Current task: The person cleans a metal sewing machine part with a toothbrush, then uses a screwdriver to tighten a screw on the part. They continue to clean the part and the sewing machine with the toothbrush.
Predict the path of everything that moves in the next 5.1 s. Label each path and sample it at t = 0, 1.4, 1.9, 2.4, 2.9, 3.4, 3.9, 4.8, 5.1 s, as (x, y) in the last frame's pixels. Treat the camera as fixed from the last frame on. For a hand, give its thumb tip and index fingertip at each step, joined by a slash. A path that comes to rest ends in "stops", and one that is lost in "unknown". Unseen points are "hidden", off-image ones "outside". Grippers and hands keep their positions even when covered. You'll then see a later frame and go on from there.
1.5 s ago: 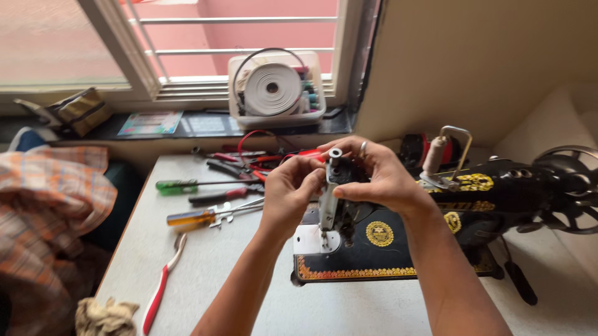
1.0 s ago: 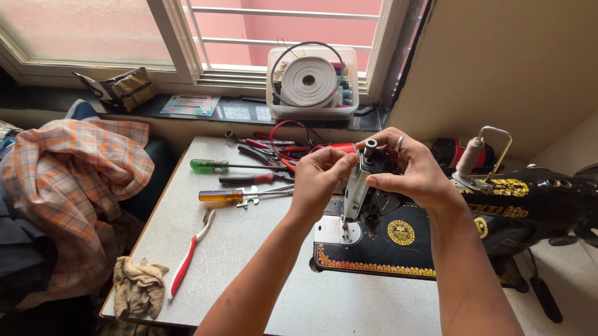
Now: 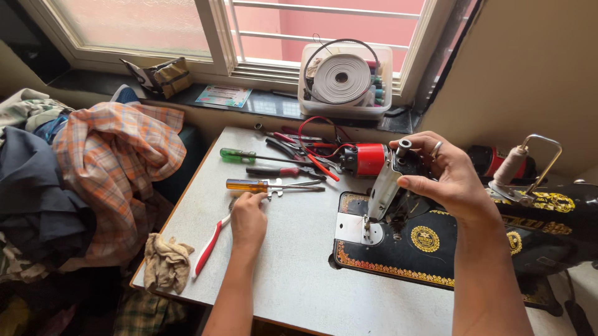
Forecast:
left hand: (260, 203)/(264, 195) (360, 195)/(362, 199) (363, 201)/(366, 203) (364, 202)/(367, 206) (364, 205)/(366, 206) (367, 206)/(364, 196) (367, 204)/(365, 206) stops
right hand: (399, 178)/(395, 143) (354, 220)/(381, 170) (358, 223)/(369, 178) (360, 222)/(367, 180) (367, 230)/(371, 181) (372, 234)/(369, 184) (373, 234)/(372, 182) (364, 234)/(370, 185) (376, 235)/(377, 175)

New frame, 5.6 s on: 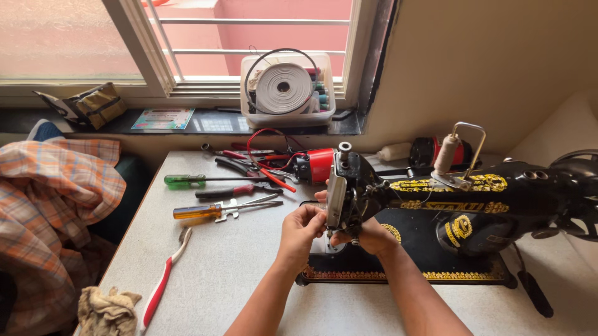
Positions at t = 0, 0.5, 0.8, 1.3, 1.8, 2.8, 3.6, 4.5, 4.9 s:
left hand: (326, 212)/(326, 214) (322, 213)/(324, 213) (323, 218)/(324, 217) (307, 175)/(314, 168) (331, 166)/(332, 165) (327, 160)/(330, 162) (323, 168)/(329, 168) (322, 169)/(324, 155) (210, 224)/(208, 222)
right hand: (331, 237)/(327, 184) (333, 239)/(324, 194) (332, 234)/(323, 194) (337, 227)/(331, 191) (373, 256)/(372, 241) (359, 137)/(351, 141) (527, 269)/(528, 263) (359, 141)/(348, 153) (349, 155)/(336, 150)

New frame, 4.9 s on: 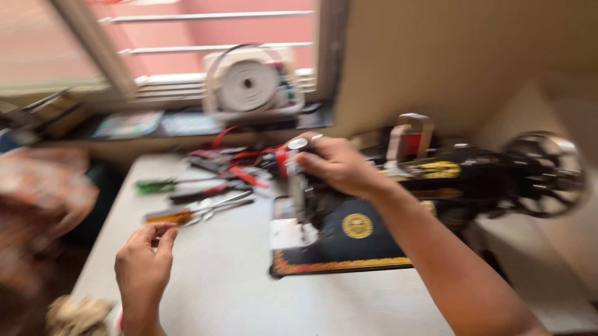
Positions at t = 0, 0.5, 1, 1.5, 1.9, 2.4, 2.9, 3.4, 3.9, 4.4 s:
red and white toothbrush: (133, 278) (135, 272) (248, 211) (218, 242) stops
orange-handled screwdriver: (192, 216) (192, 216) (192, 216) (192, 216) (183, 206) (208, 190) (203, 188) (200, 184) (197, 182) (195, 176)
left hand: (170, 232)/(170, 230) (148, 280)/(127, 278) (249, 221)/(253, 203) (181, 219)/(184, 214) (166, 222)/(167, 208) (192, 203)/(195, 182) (186, 198)/(191, 179) (184, 194)/(188, 177) (181, 189)/(184, 173) (168, 175)/(170, 174)
right hand: (297, 157)/(289, 152) (296, 151)/(296, 157) (309, 151)/(291, 150) (305, 152)/(291, 152) (311, 143)/(295, 157) (302, 143)/(283, 161) (299, 146)/(283, 165) (297, 146)/(285, 166) (298, 145)/(284, 166) (298, 147)/(281, 160)

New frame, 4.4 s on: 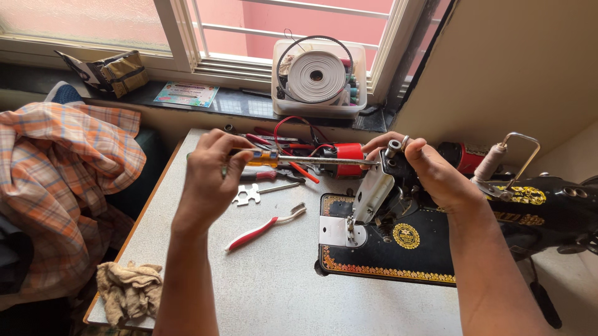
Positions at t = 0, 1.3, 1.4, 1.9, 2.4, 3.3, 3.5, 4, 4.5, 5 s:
orange-handled screwdriver: (278, 158) (277, 161) (276, 162) (275, 150) (279, 147) (278, 152) (279, 154) (267, 158) (264, 210) (278, 203)
left hand: (251, 152)/(250, 152) (211, 133)/(214, 127) (182, 129)/(198, 129) (176, 133)/(191, 119) (223, 121)/(231, 125) (175, 118)/(209, 135) (193, 122)/(214, 147) (185, 118)/(204, 135) (219, 192)/(214, 192) (236, 183)/(233, 185)
right hand: (420, 146)/(369, 156) (339, 175)/(336, 172) (338, 175)/(336, 169) (333, 165)/(342, 165) (333, 162)/(336, 170) (335, 157)/(329, 168) (334, 163)/(329, 169) (335, 179)/(324, 176) (432, 236)/(426, 250) (333, 215)/(327, 213)

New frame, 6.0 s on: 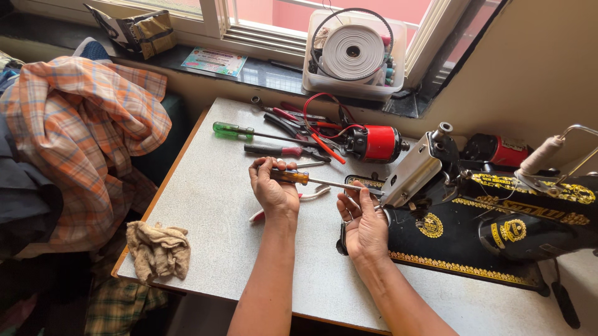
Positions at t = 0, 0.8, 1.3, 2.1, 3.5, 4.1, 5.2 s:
left hand: (269, 159)/(264, 160) (271, 159)/(265, 161) (272, 162)/(267, 159) (274, 164)/(265, 161) (262, 155)/(276, 154) (262, 157)/(272, 154) (242, 161)/(257, 173)
right hand: (365, 190)/(356, 186) (368, 191)/(359, 187) (367, 190)/(359, 188) (366, 191)/(357, 188) (367, 190)/(366, 184) (367, 190)/(367, 183) (377, 188)/(368, 190)

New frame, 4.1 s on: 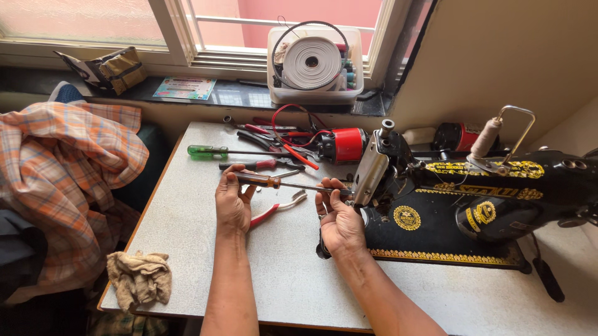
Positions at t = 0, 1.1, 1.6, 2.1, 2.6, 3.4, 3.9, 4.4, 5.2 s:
left hand: (232, 172)/(241, 168) (215, 179)/(231, 188) (228, 178)/(228, 174) (226, 183)/(228, 175) (231, 186)/(230, 178) (232, 185)/(232, 178) (232, 187)/(231, 182) (234, 182)/(240, 179) (245, 181)/(246, 178)

